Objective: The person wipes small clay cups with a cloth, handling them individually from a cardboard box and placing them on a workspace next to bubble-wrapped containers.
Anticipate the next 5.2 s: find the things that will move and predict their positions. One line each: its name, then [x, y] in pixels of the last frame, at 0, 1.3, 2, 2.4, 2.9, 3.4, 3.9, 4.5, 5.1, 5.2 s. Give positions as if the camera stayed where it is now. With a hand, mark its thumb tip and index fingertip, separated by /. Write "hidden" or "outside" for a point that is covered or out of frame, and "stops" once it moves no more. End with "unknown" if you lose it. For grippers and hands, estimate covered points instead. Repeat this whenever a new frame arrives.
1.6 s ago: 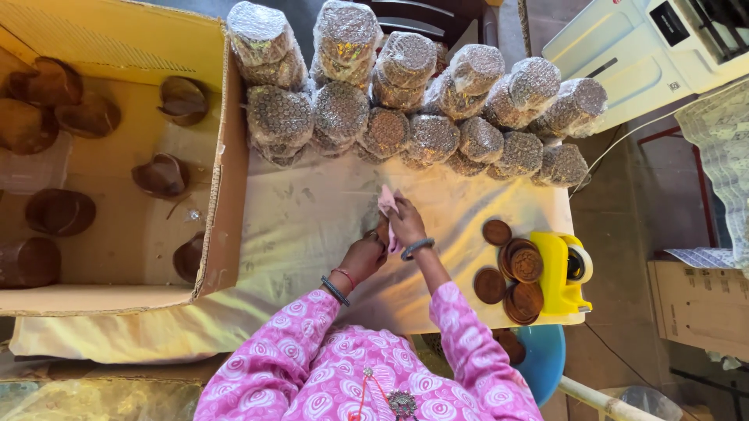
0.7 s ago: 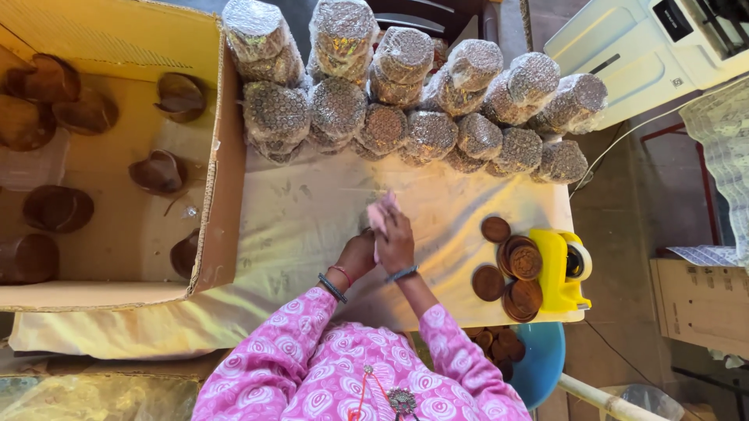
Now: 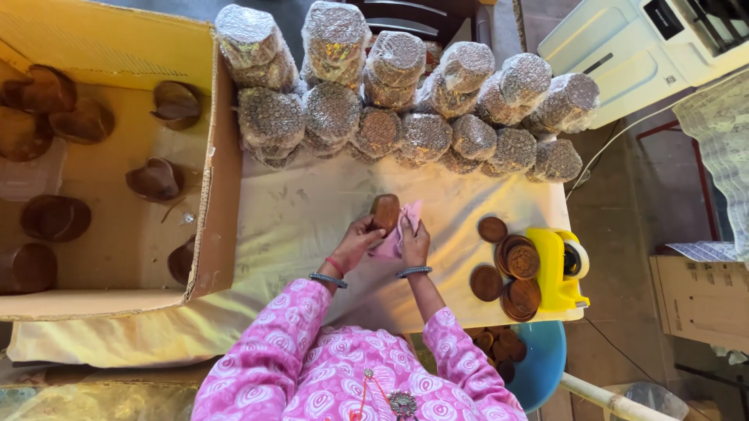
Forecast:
brown clay cup: [385, 214] [370, 229] [373, 224] [366, 224] [373, 220] [373, 230] [373, 231] [374, 233] [382, 224] [382, 222]
pink cloth: [400, 230] [372, 222] [391, 214] [374, 208] [390, 239] [368, 210] [369, 212] [376, 210] [394, 208] [392, 207]
left hand: [383, 232]/[386, 225] [381, 248]/[382, 245] [382, 248]/[376, 235] [377, 242]/[374, 223] [381, 244]/[376, 228] [378, 252]/[382, 243] [374, 253]/[381, 239] [377, 254]/[378, 248] [381, 233]/[388, 227] [383, 237]/[387, 231]
right hand: [405, 218]/[405, 212] [375, 239]/[370, 215] [386, 208]/[384, 204] [373, 217]/[378, 201] [395, 234]/[395, 217] [373, 217]/[369, 198] [374, 223]/[374, 201] [378, 207]/[380, 198] [394, 205]/[395, 199] [393, 204]/[397, 196]

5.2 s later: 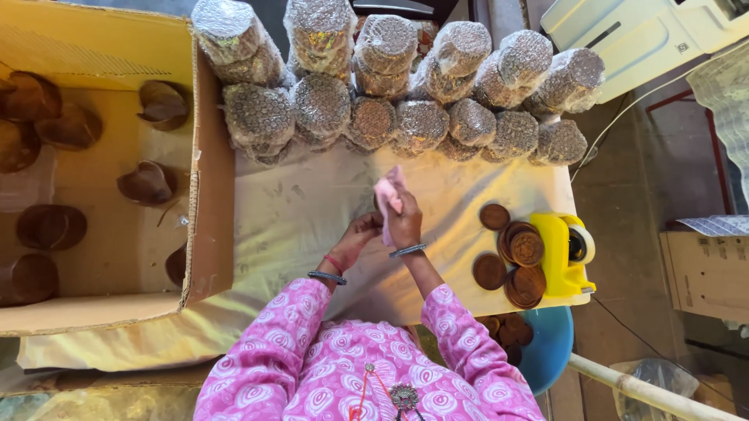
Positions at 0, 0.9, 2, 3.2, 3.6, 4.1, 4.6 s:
brown clay cup: [380, 214] [369, 215] [376, 230] [395, 222] [381, 217] stops
pink cloth: [389, 199] [386, 199] [375, 203] [407, 219] [412, 229] [391, 208] [378, 220]
left hand: [382, 229]/[385, 222] [379, 238]/[373, 222] [382, 245]/[385, 236] [374, 241]/[384, 235] [356, 230]/[382, 204] [350, 239]/[337, 222] [357, 239]/[348, 226]
right hand: [390, 196]/[394, 187] [387, 204]/[390, 191] [379, 206]/[381, 194] [407, 200]/[412, 200] [406, 260]/[404, 231] [398, 226]/[394, 214] [381, 239]/[378, 230]

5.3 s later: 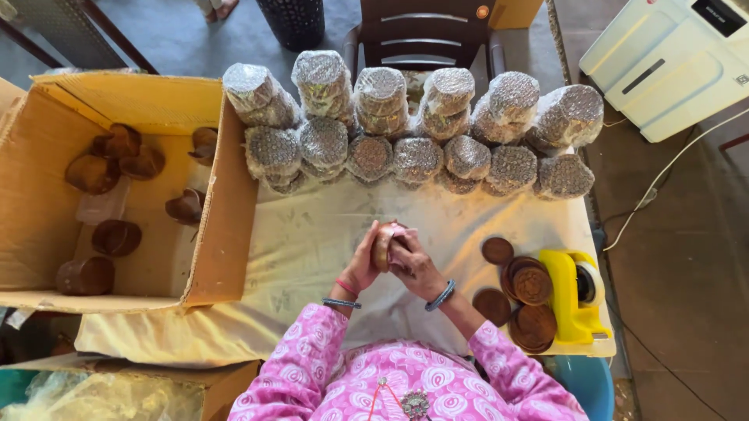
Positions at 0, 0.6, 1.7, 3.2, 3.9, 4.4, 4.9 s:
brown clay cup: [387, 246] [392, 242] [393, 238] [391, 234] [389, 229] [390, 227] [387, 240]
pink cloth: [398, 237] [399, 243] [398, 229] [396, 229] [406, 227] [400, 229] [391, 215]
left hand: [374, 223]/[403, 224] [377, 224]/[394, 216] [385, 232]/[389, 210] [375, 211]/[400, 205] [376, 222]/[390, 207] [376, 216]/[385, 198] [372, 216]/[398, 220]
right hand: [390, 265]/[387, 240] [391, 254]/[392, 236] [405, 234]/[401, 227] [398, 234]/[396, 220] [408, 224]/[402, 212] [402, 227]/[400, 212] [395, 236]/[387, 218]

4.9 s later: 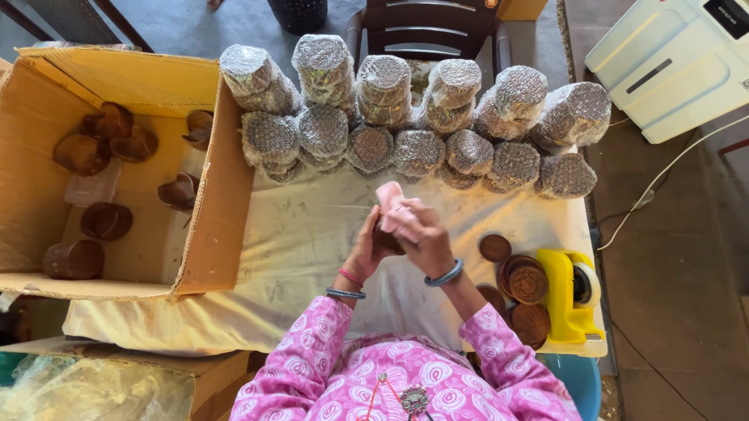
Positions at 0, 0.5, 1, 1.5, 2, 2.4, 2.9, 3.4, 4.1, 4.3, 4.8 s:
pink cloth: [396, 209] [410, 214] [426, 215] [424, 228] [397, 227] [397, 245] [411, 221] [417, 235] [398, 246] [392, 248] [398, 247]
left hand: [375, 209]/[400, 213] [381, 214]/[393, 203] [381, 213]/[385, 202] [380, 215]/[387, 200] [376, 217]/[394, 215] [386, 225]/[391, 210] [384, 226]/[393, 210] [372, 218]/[395, 215] [380, 223]/[399, 225] [384, 222]/[400, 219] [395, 230]/[400, 219]
right hand: [399, 231]/[392, 213] [407, 221]/[407, 201] [416, 216]/[425, 194] [415, 225]/[419, 213] [396, 246]/[387, 227] [397, 254]/[392, 231] [413, 233]/[413, 213] [413, 238]/[416, 223] [395, 245]/[391, 227] [394, 253]/[383, 238] [398, 270]/[390, 259]

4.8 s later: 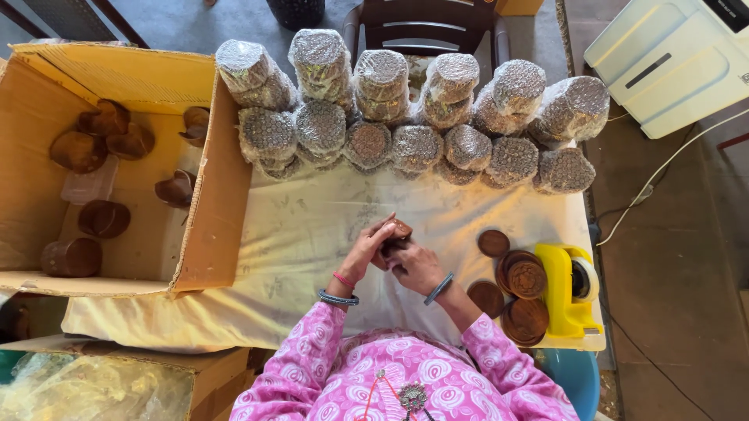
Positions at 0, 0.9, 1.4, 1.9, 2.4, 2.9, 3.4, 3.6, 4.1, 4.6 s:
brown clay cup: [392, 240] [386, 232] [386, 246] [402, 230] [401, 237] [397, 222] stops
pink cloth: [395, 243] [406, 241] [405, 270] [421, 224] [425, 231] [436, 250] [446, 265] [449, 265] [458, 266] [458, 266]
left hand: [391, 226]/[397, 215] [371, 223]/[380, 202] [365, 241]/[376, 240] [390, 278]/[397, 282] [387, 288]/[397, 293] [387, 286]/[396, 289] [399, 272]/[403, 273] [401, 276]/[405, 278] [399, 268]/[405, 267] [395, 275]/[399, 285]
right hand: [395, 265]/[387, 254] [401, 239]/[401, 227] [402, 258]/[408, 256] [417, 229]/[424, 221] [419, 235]/[425, 230] [433, 265]/[441, 244] [443, 292]/[445, 267] [437, 296]/[453, 272] [479, 251]/[498, 223] [517, 279]/[533, 268]

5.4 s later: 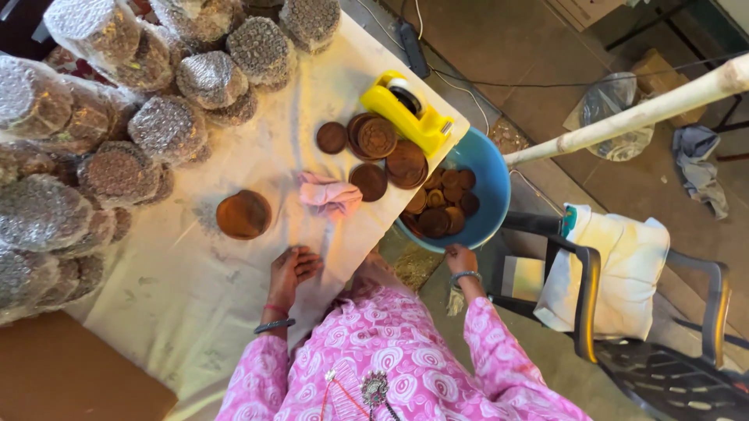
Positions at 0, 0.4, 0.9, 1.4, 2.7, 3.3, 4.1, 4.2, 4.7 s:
handful of small brown clay lids: hidden hidden hidden hidden [476, 192] [355, 169] [345, 138] stops
left hand: [294, 248]/[307, 249] [278, 276]/[293, 281] [278, 285]/[290, 290] [272, 293]/[284, 299] [294, 244]/[307, 250] [280, 248]/[293, 254] [273, 245]/[287, 254] [272, 244]/[286, 253] [278, 235]/[290, 243]
right hand: [448, 249]/[447, 245] [449, 221]/[465, 205] [451, 199]/[456, 195] [461, 196]/[464, 184] [463, 190]/[467, 181] [354, 167]/[356, 142] [453, 188]/[462, 173] [448, 192]/[461, 171] [435, 198]/[441, 188]

